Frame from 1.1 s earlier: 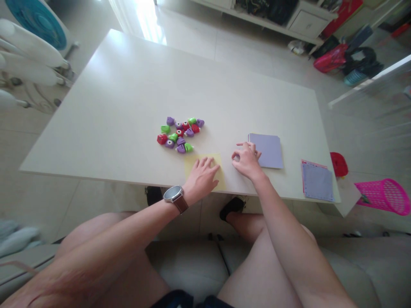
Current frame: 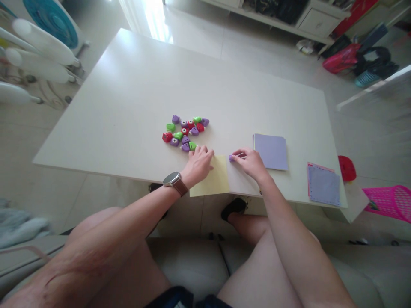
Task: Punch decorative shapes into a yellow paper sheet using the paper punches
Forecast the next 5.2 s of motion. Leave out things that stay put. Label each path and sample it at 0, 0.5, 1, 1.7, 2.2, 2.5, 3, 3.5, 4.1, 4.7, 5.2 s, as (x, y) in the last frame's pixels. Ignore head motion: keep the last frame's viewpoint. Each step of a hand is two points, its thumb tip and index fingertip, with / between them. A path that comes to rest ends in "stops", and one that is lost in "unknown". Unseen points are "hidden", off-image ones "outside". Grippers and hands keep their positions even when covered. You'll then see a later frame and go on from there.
left hand: (211, 166)/(212, 157) (211, 167)/(212, 158) (211, 167)/(213, 157) (213, 166)/(220, 161) (213, 166)/(219, 161) (213, 166)/(219, 160) (212, 167)/(214, 157) (211, 168)/(216, 157) stops

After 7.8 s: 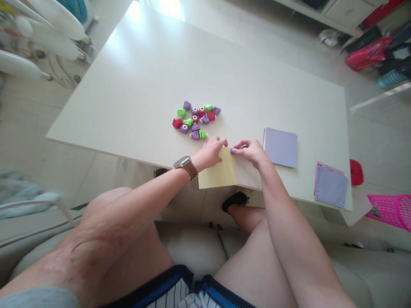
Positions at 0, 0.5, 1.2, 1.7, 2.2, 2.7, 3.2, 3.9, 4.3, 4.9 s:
purple paper punch: (233, 151) (233, 152) (244, 150) (245, 148) (247, 145) (250, 139) (244, 142) (231, 127) (216, 109) (191, 89)
left hand: (219, 160)/(226, 148) (218, 160)/(226, 148) (218, 161)/(225, 149) (218, 161)/(224, 148) (218, 161)/(225, 149) (241, 151)/(243, 136) (246, 148)/(248, 137) (231, 133)/(232, 121) (217, 115)/(214, 104) (197, 96)/(189, 86)
right hand: (230, 152)/(233, 150) (230, 151)/(233, 150) (243, 149)/(244, 149) (247, 146)/(245, 146) (246, 141)/(249, 141) (252, 136)/(250, 135) (246, 135)/(243, 135) (243, 153)/(242, 151) stops

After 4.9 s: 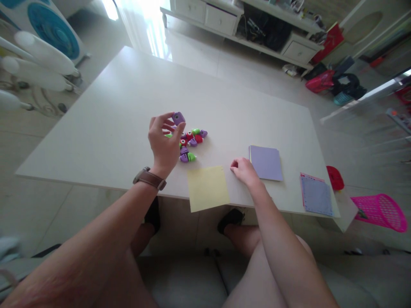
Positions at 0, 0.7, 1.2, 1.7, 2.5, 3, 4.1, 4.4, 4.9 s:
purple paper punch: (178, 118) (183, 123) (200, 139) (219, 149) (217, 151) (222, 151) (235, 160) stops
stack of paper with plain lavender top sheet: (266, 163) (266, 163) (266, 163) (266, 163) (266, 163) (266, 163) (266, 163) (270, 165) (283, 166)
left hand: (184, 124)/(175, 116) (189, 127)/(181, 121) (205, 144)/(200, 137) (221, 154)/(218, 146) (219, 156)/(216, 148) (216, 158)/(217, 147) (187, 160)/(195, 155) stops
right hand: (232, 168)/(231, 170) (230, 152)/(230, 153) (234, 142)/(235, 142) (223, 147)/(222, 145) (222, 149)/(222, 149) (220, 151)/(224, 151) (247, 160)/(245, 155) (254, 165)/(250, 162) (238, 166)/(234, 164)

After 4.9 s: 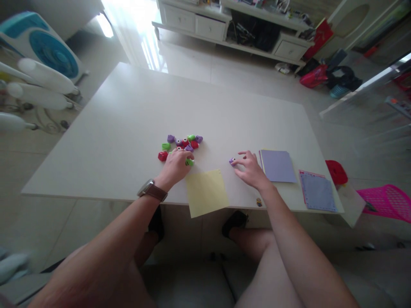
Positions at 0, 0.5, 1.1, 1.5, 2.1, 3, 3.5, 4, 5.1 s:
purple paper punch: (233, 162) (239, 157) stops
green paper punch: (189, 163) (207, 157) (215, 160) (220, 161) (214, 161) (215, 162) (229, 160) (228, 162) (225, 177)
left hand: (187, 165)/(193, 161) (209, 161)/(206, 149) (218, 164)/(213, 153) (220, 167)/(213, 155) (214, 164)/(214, 159) (219, 165)/(215, 158) (203, 177)/(204, 170) (203, 179)/(204, 173) (202, 179)/(205, 178)
right hand: (236, 168)/(231, 166) (231, 161)/(228, 154) (216, 164)/(213, 158) (212, 163)/(217, 159) (211, 167)/(215, 159) (214, 162)/(216, 157) (227, 152)/(228, 153) (224, 160)/(230, 160) (226, 175)/(227, 175)

